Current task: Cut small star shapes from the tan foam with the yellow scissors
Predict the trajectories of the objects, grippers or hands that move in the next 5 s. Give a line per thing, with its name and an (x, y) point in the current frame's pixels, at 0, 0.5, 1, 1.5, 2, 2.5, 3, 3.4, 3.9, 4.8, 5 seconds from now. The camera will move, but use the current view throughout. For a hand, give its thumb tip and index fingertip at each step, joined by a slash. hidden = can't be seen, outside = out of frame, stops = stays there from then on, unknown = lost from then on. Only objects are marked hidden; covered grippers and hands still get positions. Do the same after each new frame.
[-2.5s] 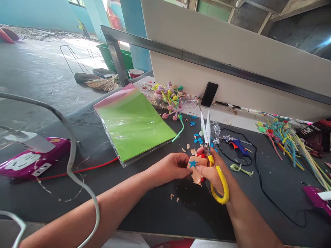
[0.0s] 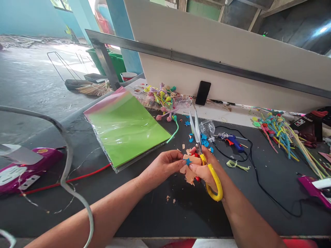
scissors with yellow and red handles: (203, 157) (202, 157) (203, 157) (204, 157) (210, 154) (212, 151) (210, 152) (210, 151) (209, 151) (209, 151) (213, 150)
tan foam piece: (190, 169) (190, 170) (191, 171) (190, 172) (197, 168) (200, 164) (197, 163) stops
small blue star: (188, 162) (186, 163) (188, 163) (188, 164) (194, 160) (196, 156) (194, 157) stops
left hand: (187, 161)/(185, 165) (189, 162)/(183, 166) (189, 164)/(185, 167) (187, 161)/(187, 165) (194, 145)/(194, 153) (194, 157)/(194, 160) (193, 158)/(191, 161) (194, 158)/(192, 162) (191, 150)/(196, 160) (195, 157)/(193, 161) (194, 156)/(192, 160)
right hand: (189, 166)/(192, 153) (188, 164)/(192, 153) (189, 164)/(193, 153) (188, 165)/(193, 153) (193, 158)/(199, 150) (196, 156)/(201, 147) (196, 157)/(200, 148) (195, 155)/(200, 147) (194, 156)/(200, 147) (195, 154)/(198, 146) (200, 150)/(201, 146)

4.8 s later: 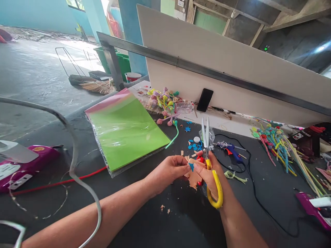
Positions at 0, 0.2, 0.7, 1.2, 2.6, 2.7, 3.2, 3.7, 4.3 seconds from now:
right hand: (194, 164)/(198, 156) (200, 160)/(200, 155) (196, 172)/(199, 155) (195, 169)/(197, 154) (192, 168)/(197, 156) (194, 164)/(197, 154) (193, 169)/(197, 156) stops

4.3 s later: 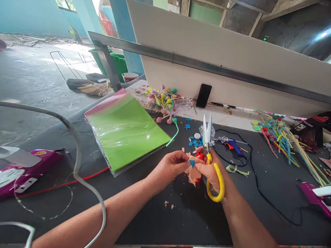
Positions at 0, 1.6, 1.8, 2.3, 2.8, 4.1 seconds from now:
scissors with yellow and red handles: (209, 156) hidden (199, 186) (196, 193) stops
left hand: (193, 163)/(191, 165) (186, 163)/(184, 161) (186, 163)/(184, 162) (188, 163)/(186, 162) (189, 160)/(189, 162) (191, 163)/(192, 167)

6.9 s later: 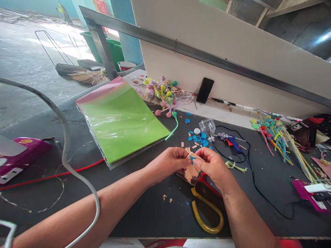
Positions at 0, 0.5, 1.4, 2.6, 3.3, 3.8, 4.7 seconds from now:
scissors with yellow and red handles: (195, 187) (195, 187) (207, 193) (217, 191) (220, 188) (225, 191) (226, 194)
tan foam piece: (192, 167) (191, 162) (183, 153) (184, 152) (185, 154) (187, 160) (186, 160)
small blue star: (192, 159) (190, 155) (180, 147) (181, 144) (182, 148) (185, 153) (184, 154)
left hand: (195, 161)/(190, 164) (193, 157)/(188, 160) (182, 149)/(178, 152) (181, 147)/(180, 150) (181, 149)/(179, 155) (184, 155)/(180, 160) (185, 155)/(183, 159)
right hand: (193, 159)/(196, 160) (204, 150)/(203, 149) (232, 216)/(211, 184) (220, 214)/(212, 197) (224, 212)/(214, 189) (228, 218)/(219, 190) (229, 218)/(220, 194)

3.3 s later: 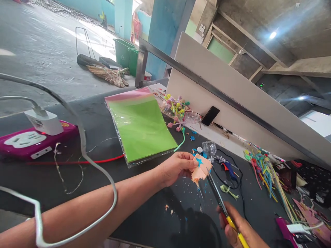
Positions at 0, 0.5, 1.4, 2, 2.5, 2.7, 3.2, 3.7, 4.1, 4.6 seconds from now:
scissors with yellow and red handles: (222, 206) (226, 209) (226, 212) (226, 212) (224, 213) (224, 212) (225, 214) (223, 212) (221, 213) (220, 213)
tan foam piece: (201, 168) (202, 174) (201, 173) (201, 174) (202, 178) (201, 175) (201, 175) (200, 181) stops
small blue star: (200, 163) (201, 168) (200, 168) (200, 168) (201, 171) (201, 170) (200, 169) (200, 175) stops
left hand: (200, 163)/(195, 168) (201, 169)/(195, 172) (202, 169)/(197, 172) (202, 169)/(198, 172) (202, 172)/(199, 176) (201, 170)/(198, 174) (201, 170)/(197, 171) (202, 177)/(197, 179) (202, 177)/(195, 179) (198, 178)/(196, 179)
right hand: (225, 228)/(215, 207) (229, 233)/(218, 209) (229, 235)/(219, 213) (226, 230)/(219, 211) (227, 235)/(219, 212) (227, 236)/(219, 211) (228, 235)/(220, 210) (223, 226)/(214, 209) (221, 226)/(212, 211) (215, 219)/(213, 223)

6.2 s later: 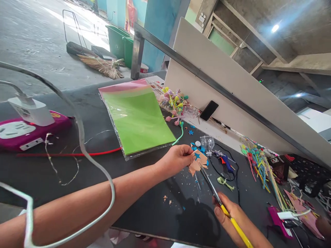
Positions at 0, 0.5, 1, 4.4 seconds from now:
scissors with yellow and red handles: (219, 201) (210, 189) (210, 191) hidden
right hand: (214, 207)/(212, 208) (201, 193)/(200, 190) (203, 196)/(200, 189) unknown

